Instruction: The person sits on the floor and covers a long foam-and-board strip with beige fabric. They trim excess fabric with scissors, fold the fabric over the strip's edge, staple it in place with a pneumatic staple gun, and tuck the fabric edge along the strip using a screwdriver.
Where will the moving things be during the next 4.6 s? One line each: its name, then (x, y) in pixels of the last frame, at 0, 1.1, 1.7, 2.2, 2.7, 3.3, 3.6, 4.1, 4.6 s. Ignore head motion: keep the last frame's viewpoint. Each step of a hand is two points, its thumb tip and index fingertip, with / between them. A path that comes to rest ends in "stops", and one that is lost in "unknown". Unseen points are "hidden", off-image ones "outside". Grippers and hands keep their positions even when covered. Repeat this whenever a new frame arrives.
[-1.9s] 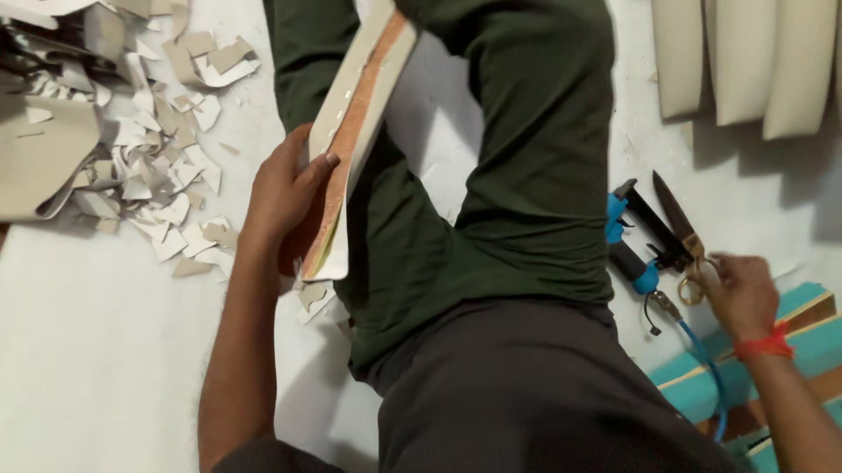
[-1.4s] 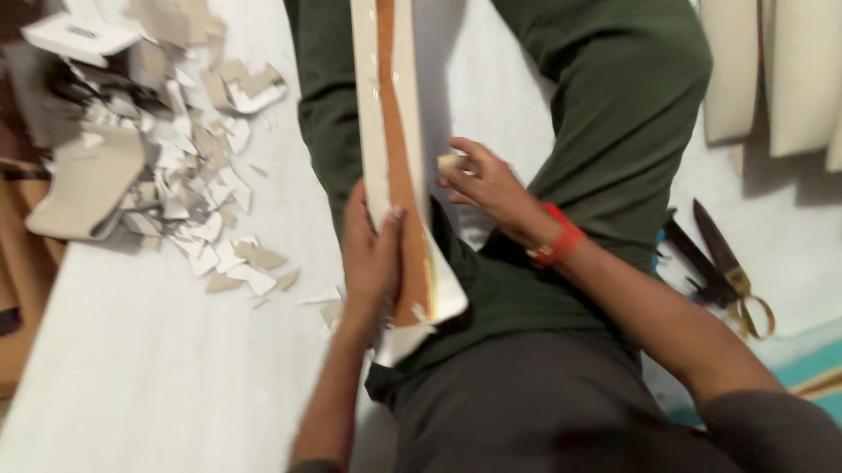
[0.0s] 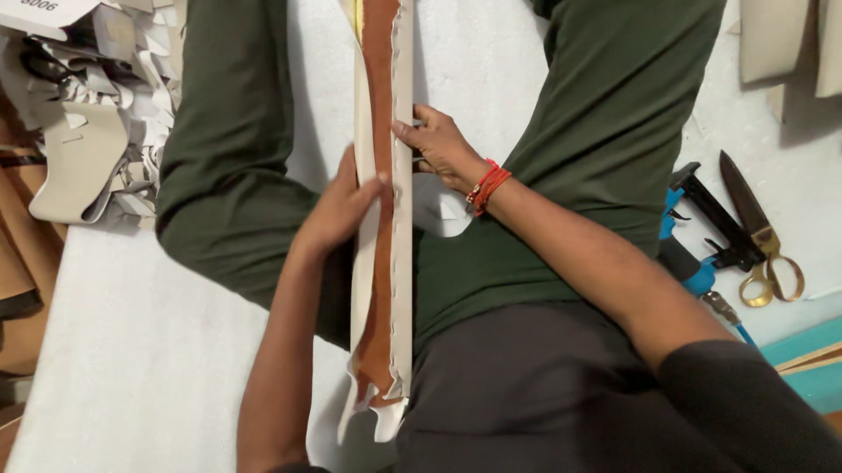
long foam-and-board strip with beige fabric: (383, 197) (374, 175) (390, 180) (394, 179) (394, 182) (387, 178) (391, 180) (388, 182) (397, 189)
left hand: (386, 174)/(369, 132) (388, 116)/(378, 65) (414, 142)/(392, 69) (419, 99)/(408, 30) (369, 52)/(373, 44) (414, 15)/outside (418, 47)/(414, 8) (421, 54)/outside (426, 91)/(400, 15)
right hand: (396, 121)/(398, 114) (421, 74)/(402, 86) (441, 53)/(417, 68) (435, 22)/(423, 46) (428, 18)/(421, 56) (427, 27)/(418, 65) (435, 31)/(423, 68) (438, 49)/(422, 65) (449, 55)/(435, 72)

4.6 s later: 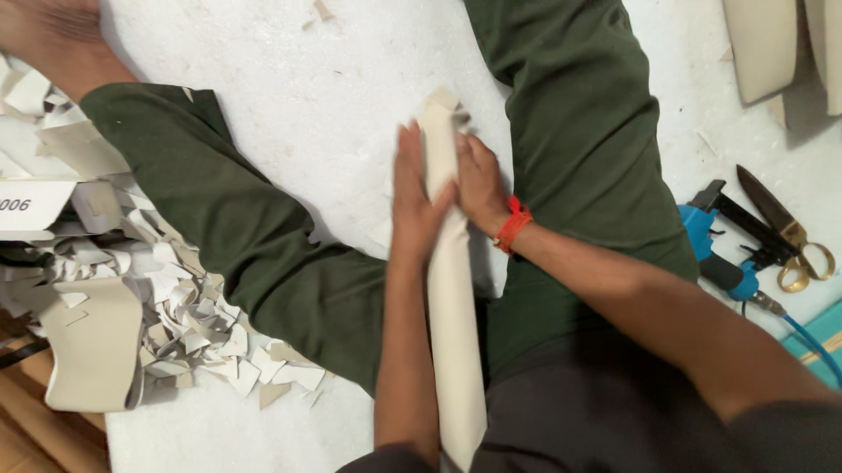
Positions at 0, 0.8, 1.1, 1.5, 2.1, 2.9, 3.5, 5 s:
long foam-and-board strip with beige fabric: (451, 282) (450, 275) (455, 273) (453, 273) (446, 283) (451, 263) (446, 274) (443, 283)
left hand: (459, 187)/(419, 125) (409, 110)/(386, 88) (431, 119)/(412, 87) (446, 148)/(446, 106) (437, 148)/(437, 103) (424, 65)/(380, 29) (445, 148)/(425, 102) (437, 174)/(426, 168)
right hand: (464, 138)/(449, 153) (455, 102)/(445, 123) (455, 104)/(447, 127) (452, 110)/(446, 128) (448, 131)/(434, 163) (460, 129)/(436, 154) (454, 138)/(437, 163) (442, 135)/(431, 163)

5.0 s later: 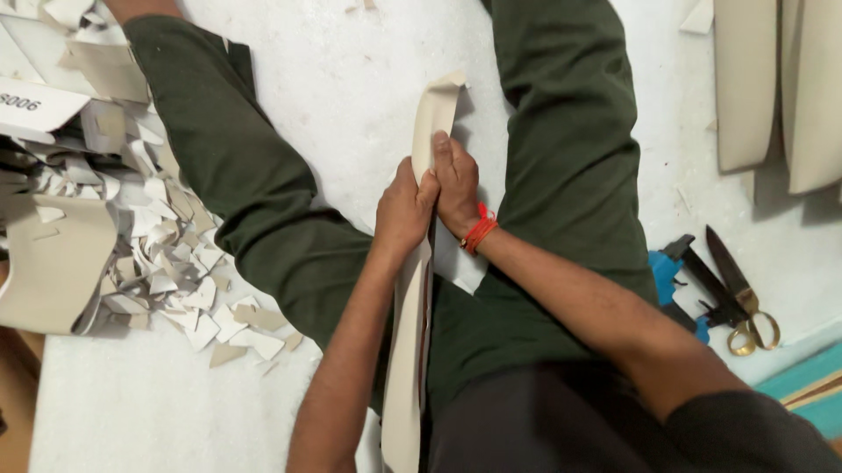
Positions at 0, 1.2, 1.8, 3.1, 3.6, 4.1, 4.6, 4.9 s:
long foam-and-board strip with beige fabric: (414, 276) (517, 311) (531, 308) (519, 323) (520, 320) (517, 315) (508, 307) (511, 301)
blue pneumatic staple gun: (684, 289) (707, 283) (646, 297) (690, 297) stops
left hand: (431, 171)/(422, 166) (553, 255)/(560, 190) (563, 265)/(566, 194) (545, 280)/(547, 208) (556, 276)/(550, 213) (567, 253)/(571, 202) (560, 189)/(562, 177) (581, 177)/(583, 169)
right hand: (444, 135)/(428, 161) (709, 326)/(730, 270) (634, 341)/(641, 308) (617, 245)/(614, 231) (572, 231)/(580, 232) (569, 233)/(574, 222) (565, 234)/(571, 226) (557, 239)/(563, 221)

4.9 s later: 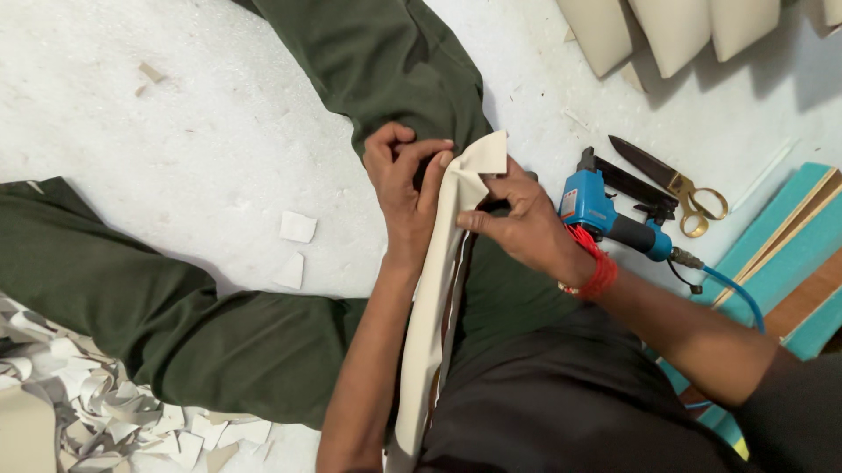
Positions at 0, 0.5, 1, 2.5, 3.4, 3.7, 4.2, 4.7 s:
long foam-and-board strip with beige fabric: (438, 302) (434, 315) (436, 317) (456, 310) (470, 272) (461, 321) (469, 304) (469, 295)
blue pneumatic staple gun: (613, 208) (613, 208) (613, 208) (553, 251) (603, 210) (624, 207) stops
left hand: (447, 153)/(446, 144) (451, 225)/(437, 172) (446, 224)/(440, 192) (473, 232)/(441, 166) (470, 237)/(444, 174) (467, 234)/(446, 179) (471, 237)/(454, 181) (465, 241)/(461, 187)
right hand: (459, 220)/(459, 197) (460, 221)/(464, 203) (457, 214)/(462, 205) (578, 281)/(543, 233) (597, 241)/(608, 176) (554, 245)/(542, 230) (480, 213)/(492, 214) (482, 218)/(488, 208)

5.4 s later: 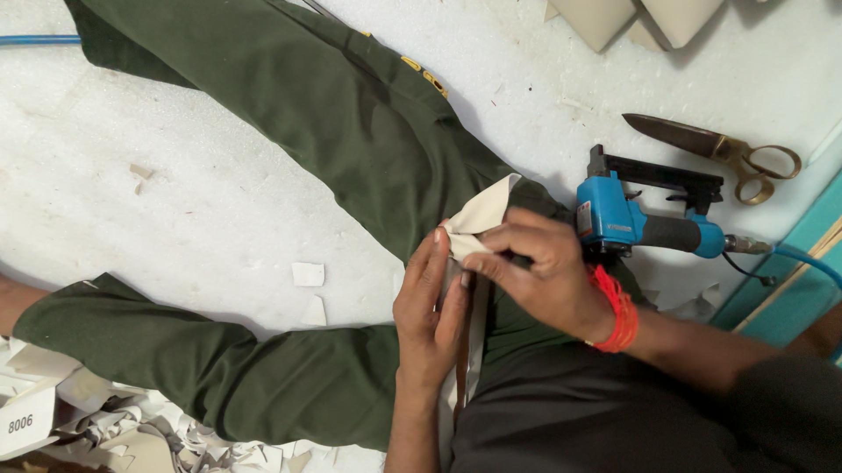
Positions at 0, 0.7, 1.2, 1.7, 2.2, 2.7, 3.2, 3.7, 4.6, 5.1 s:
long foam-and-board strip with beige fabric: (468, 342) (467, 348) (464, 347) (454, 341) (448, 336) (449, 333) (453, 337) (452, 344) (456, 357) (457, 356)
large brass-handled scissors: (730, 151) (730, 151) (730, 151) (730, 151) (730, 151) (730, 151) (723, 150) (725, 150) (565, 345) (554, 338)
small pale yellow foam piece: hidden hidden hidden hidden (448, 260) (484, 256) hidden hidden (630, 415) (618, 408)
left hand: (461, 279)/(440, 229) (464, 276)/(439, 225) (462, 277)/(439, 236) (427, 244)/(435, 226) (426, 265)/(418, 241) (416, 247)/(414, 240) (437, 261)/(417, 233) (412, 243)/(408, 229) (415, 245)/(408, 236) (417, 244)/(409, 241)
right hand: (470, 261)/(473, 247) (471, 261)/(473, 256) (463, 275)/(469, 262) (462, 270)/(465, 258) (435, 294)/(445, 280) (481, 291)/(479, 270) (719, 180)/(719, 177) (714, 177)/(721, 169) (607, 390)/(619, 398) (587, 373)/(600, 390)

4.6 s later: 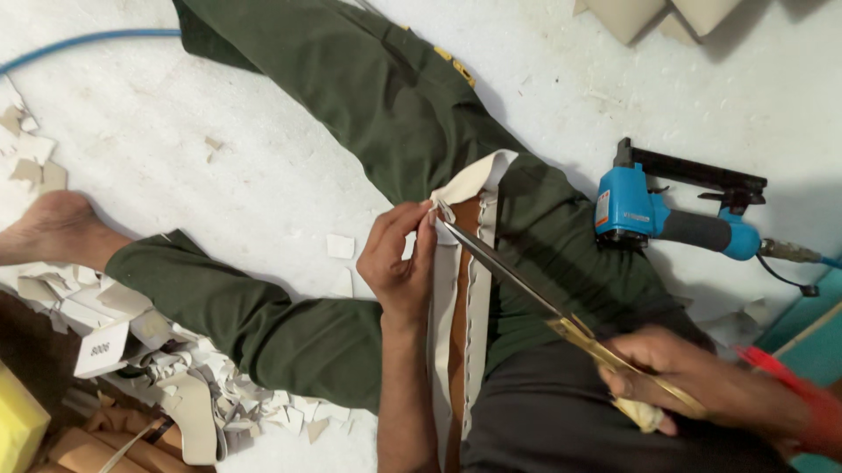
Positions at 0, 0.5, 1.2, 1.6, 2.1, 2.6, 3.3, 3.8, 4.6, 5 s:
long foam-and-board strip with beige fabric: (459, 322) (460, 321) (459, 322) (460, 322) (460, 320) (461, 321) (461, 316) (463, 307) (441, 303) (439, 300)
large brass-handled scissors: (575, 332) (561, 320) (559, 320) (557, 321) (571, 326) (546, 80) (518, 58) stops
small pale yellow foam piece: (641, 414) (624, 401) (629, 403) (631, 407) (656, 419) hidden hidden hidden hidden hidden
left hand: (431, 215)/(424, 205) (433, 215)/(425, 209) (434, 214)/(425, 209) (434, 214)/(426, 209) (434, 217)/(426, 212) (464, 260)/(430, 203) (469, 262)/(416, 212) (469, 263)/(443, 213) (443, 230)/(443, 208) (449, 223)/(448, 212)
right hand: (617, 385)/(632, 397) (594, 361)/(609, 383) (599, 359)/(622, 386) (607, 354)/(614, 391) (613, 368)/(630, 387) (550, 137)/(578, 115) (453, 225)/(476, 219) (460, 235)/(475, 234) (453, 250)/(461, 243) (453, 259)/(474, 227)

